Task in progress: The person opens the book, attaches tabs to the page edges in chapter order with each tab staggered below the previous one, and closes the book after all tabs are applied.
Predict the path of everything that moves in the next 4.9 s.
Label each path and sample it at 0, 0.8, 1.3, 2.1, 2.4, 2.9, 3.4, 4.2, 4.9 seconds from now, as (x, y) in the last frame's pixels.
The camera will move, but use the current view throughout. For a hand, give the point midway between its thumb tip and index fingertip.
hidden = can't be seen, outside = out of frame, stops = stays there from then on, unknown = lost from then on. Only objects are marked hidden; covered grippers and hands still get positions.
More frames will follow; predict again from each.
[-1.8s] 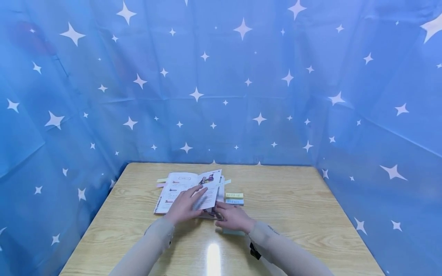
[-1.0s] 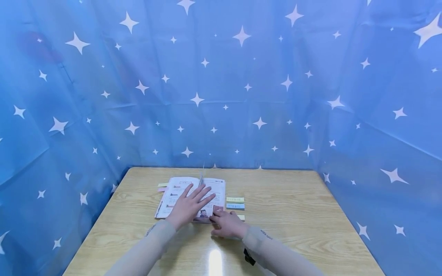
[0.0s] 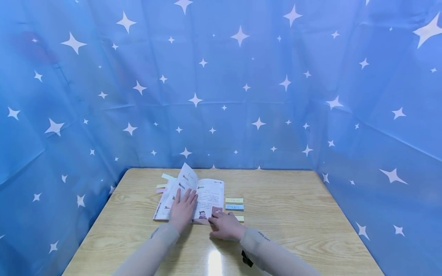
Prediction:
left hand: (199, 202) (195, 206) (196, 205) (194, 203) (194, 204) (192, 204) stops
right hand: (214, 228) (213, 227) (206, 222) (221, 198) (210, 199) (197, 207) (196, 204) (197, 191) (199, 187)

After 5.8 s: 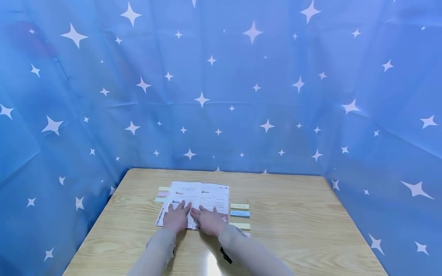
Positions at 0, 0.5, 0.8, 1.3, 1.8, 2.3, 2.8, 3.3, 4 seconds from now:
right hand: (197, 219) (196, 231) (196, 233) (214, 213) (243, 199) (248, 205) (250, 206) stops

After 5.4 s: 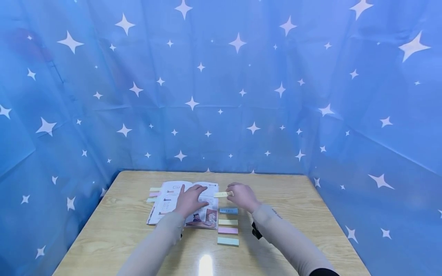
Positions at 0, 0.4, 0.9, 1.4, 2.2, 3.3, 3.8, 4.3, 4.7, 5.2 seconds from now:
yellow sticky tab pad: (223, 195) (219, 191) (218, 192) (219, 192) (217, 196) (214, 197) (220, 209) (233, 246) (231, 254) (231, 253)
yellow sticky tab with writing: hidden hidden hidden hidden (218, 193) (216, 193) (224, 187) (228, 189) (227, 191) (224, 200)
left hand: (213, 196) (217, 195) (218, 195) (219, 195) (218, 198) (214, 199) (220, 211) (236, 246) (232, 257) (231, 256)
right hand: (232, 196) (228, 192) (227, 193) (230, 193) (229, 191) (228, 192) (240, 186) (240, 188) (239, 190) (237, 199)

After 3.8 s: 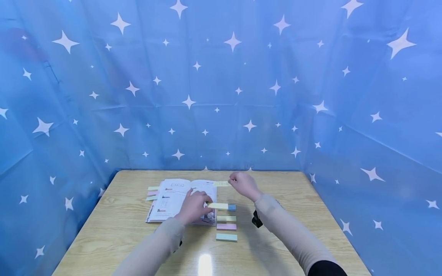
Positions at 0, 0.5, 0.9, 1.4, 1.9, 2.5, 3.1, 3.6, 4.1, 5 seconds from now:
yellow sticky tab pad: (218, 206) (231, 242) (230, 249) stops
yellow sticky tab with writing: (222, 184) (225, 186) (224, 188) (222, 197) (220, 203) (219, 206) stops
left hand: (218, 208) (234, 241) (230, 252) (229, 251) (221, 213) (218, 211) (219, 212) (216, 213) stops
right hand: (237, 183) (238, 185) (236, 187) (235, 196) (234, 201) (233, 204) (233, 205) (231, 203) (220, 224) (216, 231)

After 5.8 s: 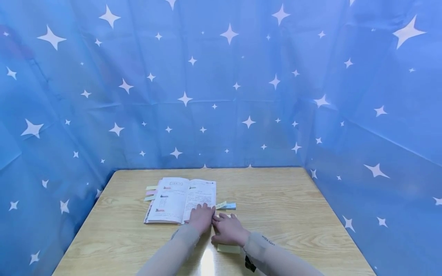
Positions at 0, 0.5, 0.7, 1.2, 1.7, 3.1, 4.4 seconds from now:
yellow sticky tab with writing: (220, 205) (220, 205) (220, 205) (220, 205) (220, 205) hidden (149, 200)
left hand: (218, 214) (214, 212) (212, 213) (209, 213) (208, 215) (199, 197) (196, 210)
right hand: (216, 231) (219, 231) (221, 229) (221, 229) (222, 230) (215, 232) (206, 230)

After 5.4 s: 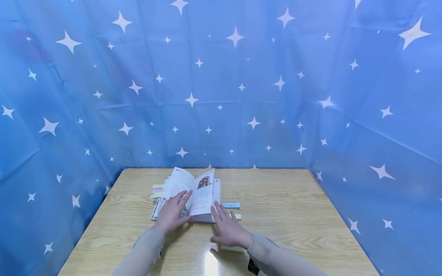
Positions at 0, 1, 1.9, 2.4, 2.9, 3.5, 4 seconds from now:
yellow sticky tab with writing: (157, 195) (159, 186) (153, 202) stops
left hand: (197, 204) (193, 201) (192, 202) (189, 201) stops

